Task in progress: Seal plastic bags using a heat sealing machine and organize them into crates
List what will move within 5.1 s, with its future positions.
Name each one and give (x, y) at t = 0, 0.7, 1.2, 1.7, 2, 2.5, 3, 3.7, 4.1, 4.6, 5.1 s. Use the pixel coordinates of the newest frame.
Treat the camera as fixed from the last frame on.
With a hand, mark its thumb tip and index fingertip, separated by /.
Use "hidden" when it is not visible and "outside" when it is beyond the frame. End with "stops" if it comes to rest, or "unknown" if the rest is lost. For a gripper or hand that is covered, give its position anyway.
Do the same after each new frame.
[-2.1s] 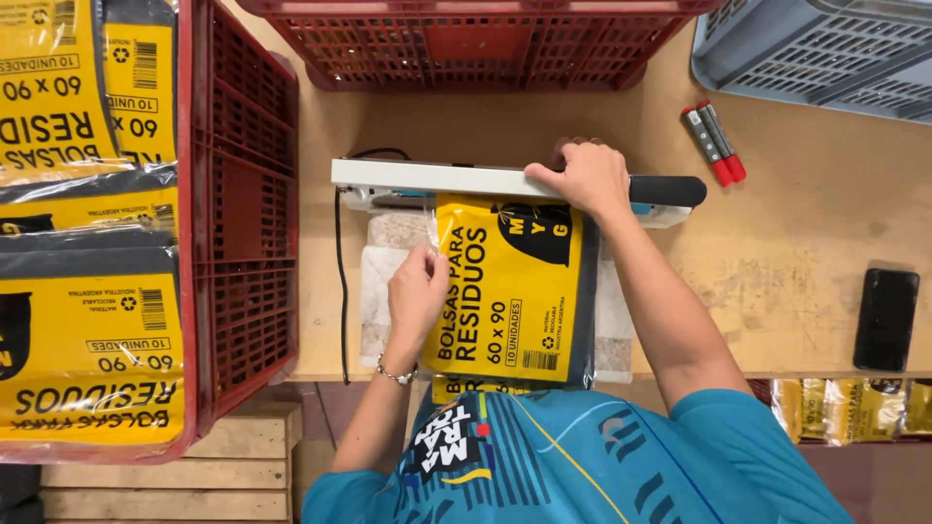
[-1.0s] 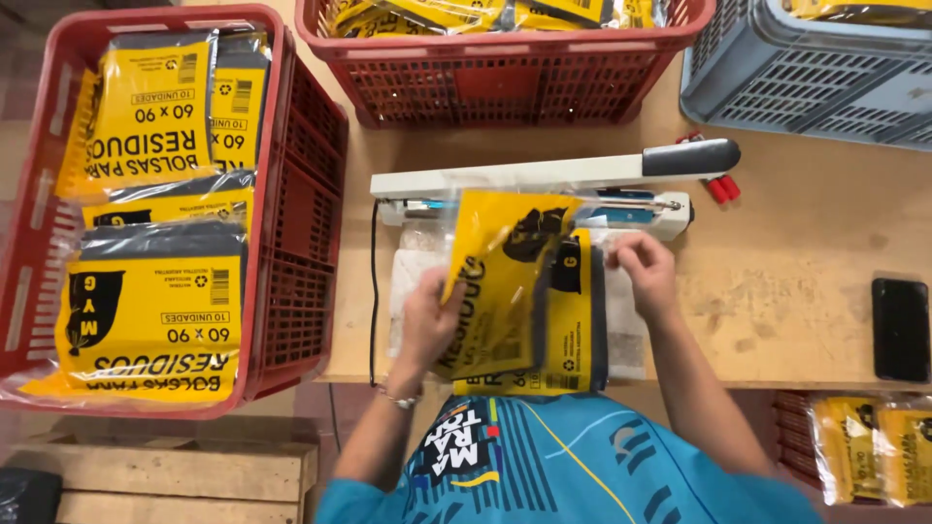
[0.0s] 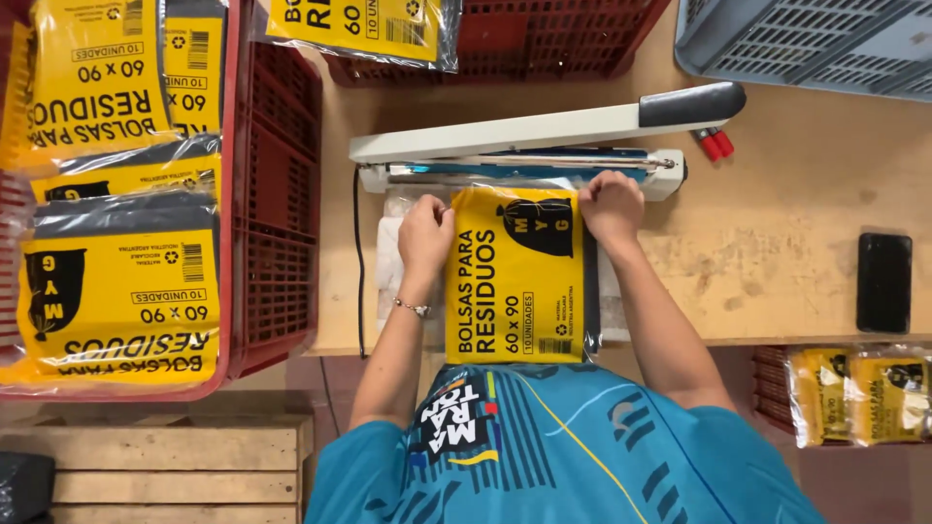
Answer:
heat sealer with white lever arm: (542, 128) (542, 128) (528, 145) (522, 160) (518, 157) (517, 153) (519, 157) (533, 135) stops
yellow pack of trash bags: (361, 22) (361, 22) (361, 22) outside outside outside hidden hidden hidden hidden hidden
yellow pack of trash bags: (520, 274) (519, 256) (517, 254) (512, 259) (512, 259) (512, 259) (516, 259) (515, 256) (490, 237) outside outside
left hand: (453, 213)/(441, 213) (441, 188)/(432, 190) (433, 185)/(427, 185) (378, 92)/(378, 31) (376, 0)/(368, 5) outside (484, 227)/(455, 228) (476, 217)/(469, 227) (416, 248)/(431, 231) (200, 179)/(186, 183) (160, 99)/(96, 69)
right hand: (583, 193)/(594, 197) (607, 165)/(620, 156) (541, 113)/(562, 130) (549, 129)/(560, 142) (549, 127)/(559, 141) (546, 126)/(559, 138) (547, 130)/(561, 138) (567, 248)/(580, 232) (519, 248)/(532, 237) outside (479, 150)/(470, 147)

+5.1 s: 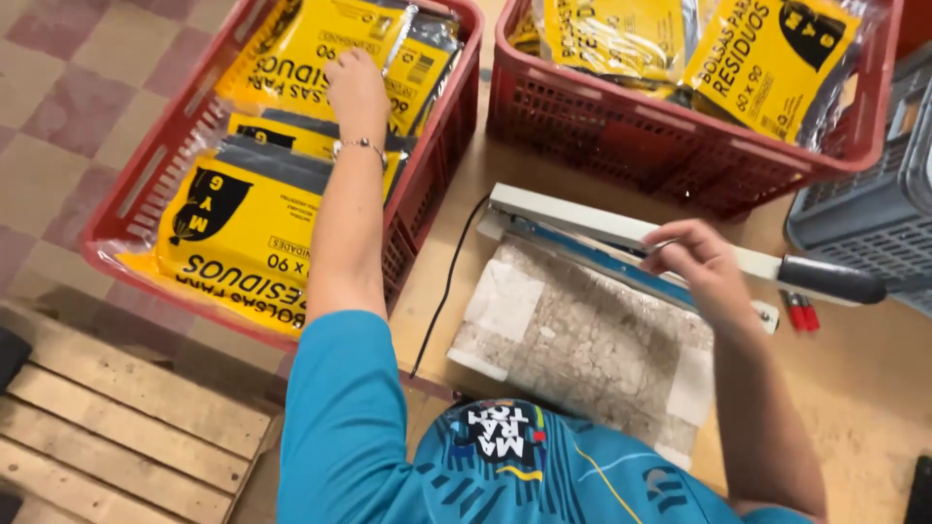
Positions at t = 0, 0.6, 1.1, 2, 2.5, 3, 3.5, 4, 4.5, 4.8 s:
heat sealer with white lever arm: (677, 240) (677, 240) (677, 240) (677, 240) (661, 250) (627, 254) (626, 254) (653, 252) (694, 247) (694, 247)
yellow pack of trash bags: (323, 61) (559, 246) (576, 350) (589, 334) (593, 335) (589, 338) (589, 338) (589, 338) (601, 339) (600, 341)
yellow pack of trash bags: (412, 80) (412, 80) (412, 80) (412, 80) (412, 80) (412, 80) (338, 75) (358, 64) (468, 125) (576, 218)
left hand: (376, 91)/(347, 51) (555, 344)/(563, 331) (522, 305)/(504, 271) (546, 253)/(540, 250) (543, 245)/(538, 247) (401, 122)/(405, 121) (415, 117)/(391, 77) (388, 59)/(387, 66) (443, 143)/(429, 122) (527, 308)/(534, 294)
right hand: (662, 245)/(652, 239) (708, 258)/(607, 250) (647, 329)/(657, 319) (696, 287)/(711, 292) (674, 225)/(688, 245) (665, 239)/(672, 259) (662, 239)/(666, 259) (681, 242)/(680, 244) (640, 341)/(687, 347) (645, 347)/(660, 352)

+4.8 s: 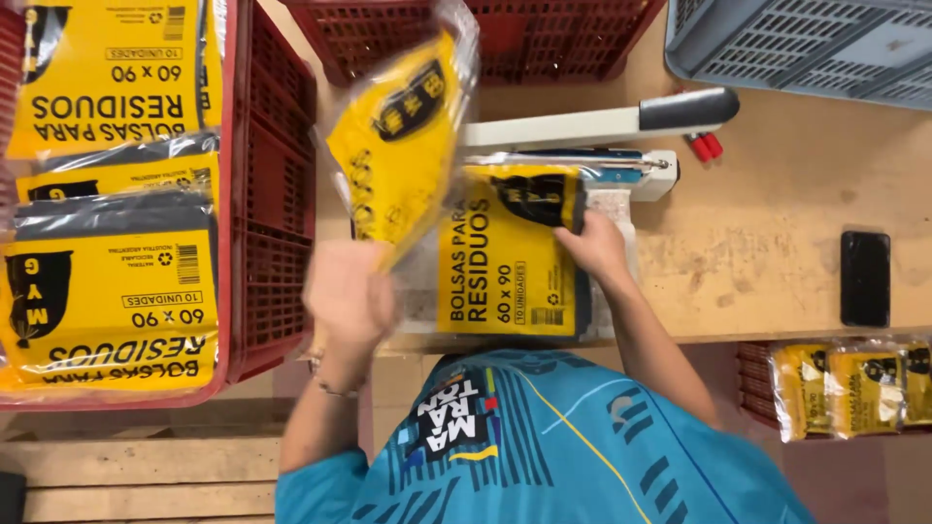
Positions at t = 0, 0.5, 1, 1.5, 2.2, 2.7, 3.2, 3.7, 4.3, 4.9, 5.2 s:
heat sealer with white lever arm: (546, 128) (546, 128) (546, 128) (546, 128) (546, 128) (525, 136) (505, 152) (505, 150) (518, 151) (543, 131) (543, 131)
yellow pack of trash bags: (513, 250) (745, 185) hidden hidden hidden hidden outside outside hidden hidden hidden
yellow pack of trash bags: (400, 146) (488, 263) (486, 257) (484, 263) (502, 248) (499, 251) (503, 255) (503, 255) (503, 255) (507, 249) (498, 256)
yellow pack of trash bags: (109, 73) (109, 73) (109, 73) (109, 73) (109, 73) (109, 73) (109, 73) (80, 81) (100, 42) (276, 204) (319, 216)
left hand: (383, 262)/(385, 245) (505, 352)/(494, 320) (422, 239)/(391, 218) (415, 197)/(387, 186) (426, 181)/(417, 181) (417, 185)/(409, 181) (298, 136)/(298, 144) (200, 84)/(145, 52) (50, 38)/(12, 6) (242, 294)/(249, 295) (298, 297)/(304, 293)
right hand: (551, 239)/(569, 237) (804, 210)/(833, 155) unknown

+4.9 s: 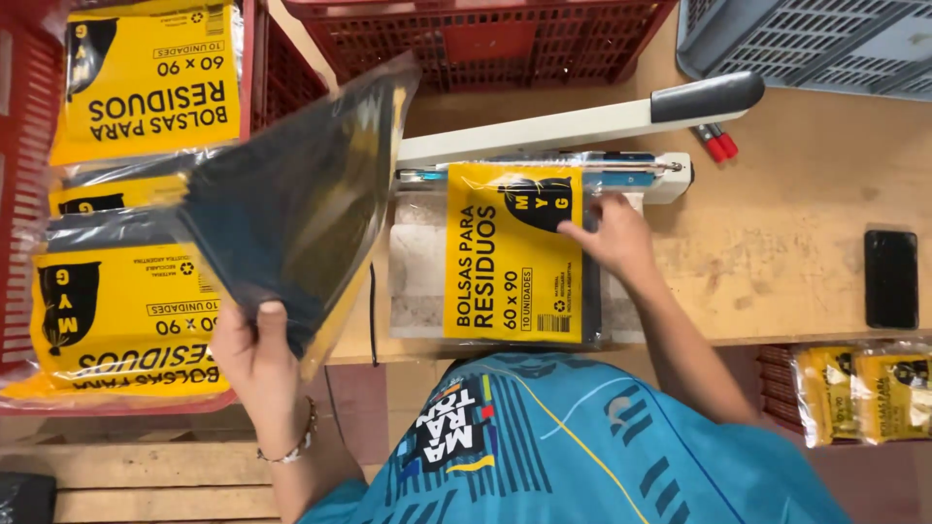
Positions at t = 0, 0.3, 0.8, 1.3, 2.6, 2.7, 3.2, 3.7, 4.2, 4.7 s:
heat sealer with white lever arm: (561, 127) (561, 127) (561, 127) (561, 127) (561, 127) (561, 127) (561, 127) (526, 154) (521, 163) (526, 164)
yellow pack of trash bags: (521, 252) (512, 259) (642, 248) outside stops
yellow pack of trash bags: (299, 211) (339, 222) (416, 282) (541, 293) (532, 274) (526, 267) (523, 261) stops
left hand: (266, 299)/(273, 299) (319, 301)/(325, 298) (451, 332)/(448, 345) (559, 368)/(547, 341) (458, 211)/(452, 214) (455, 203)/(448, 206) (450, 186)/(442, 194) (442, 186)/(431, 192) (219, 123)/(204, 123) (205, 180)/(160, 171)
right hand: (559, 226)/(587, 217) (542, 247)/(584, 239) (706, 248)/(719, 236) unknown

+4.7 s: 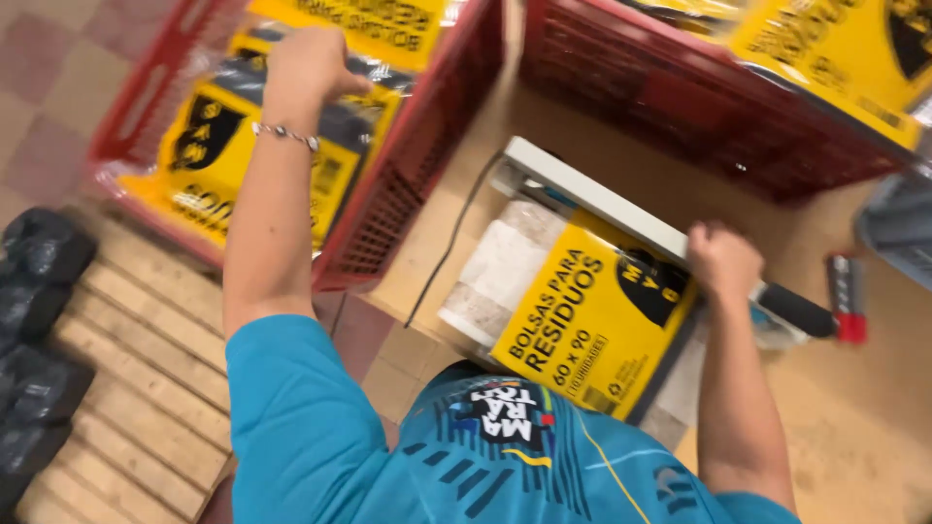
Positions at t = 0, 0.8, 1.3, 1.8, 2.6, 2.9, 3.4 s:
heat sealer with white lever arm: (655, 233) (675, 232) (710, 227) stops
yellow pack of trash bags: (597, 317) (597, 317) (608, 321) (583, 336) (794, 118) stops
yellow pack of trash bags: (248, 172) (290, 178) (313, 158) (415, 235) (602, 320) (581, 313) (590, 321)
left hand: (376, 92)/(343, 63) (297, 166)/(289, 162) (270, 249)/(220, 201) (367, 292)/(359, 283) (591, 410)/(602, 379) (533, 245)/(515, 225) (556, 223)/(540, 225)
right hand: (700, 223)/(704, 244) (714, 226)/(721, 231) (650, 321)/(695, 338) (634, 345)/(639, 336) (694, 339)/(707, 348) (668, 280)/(684, 286) (707, 295)/(717, 301)

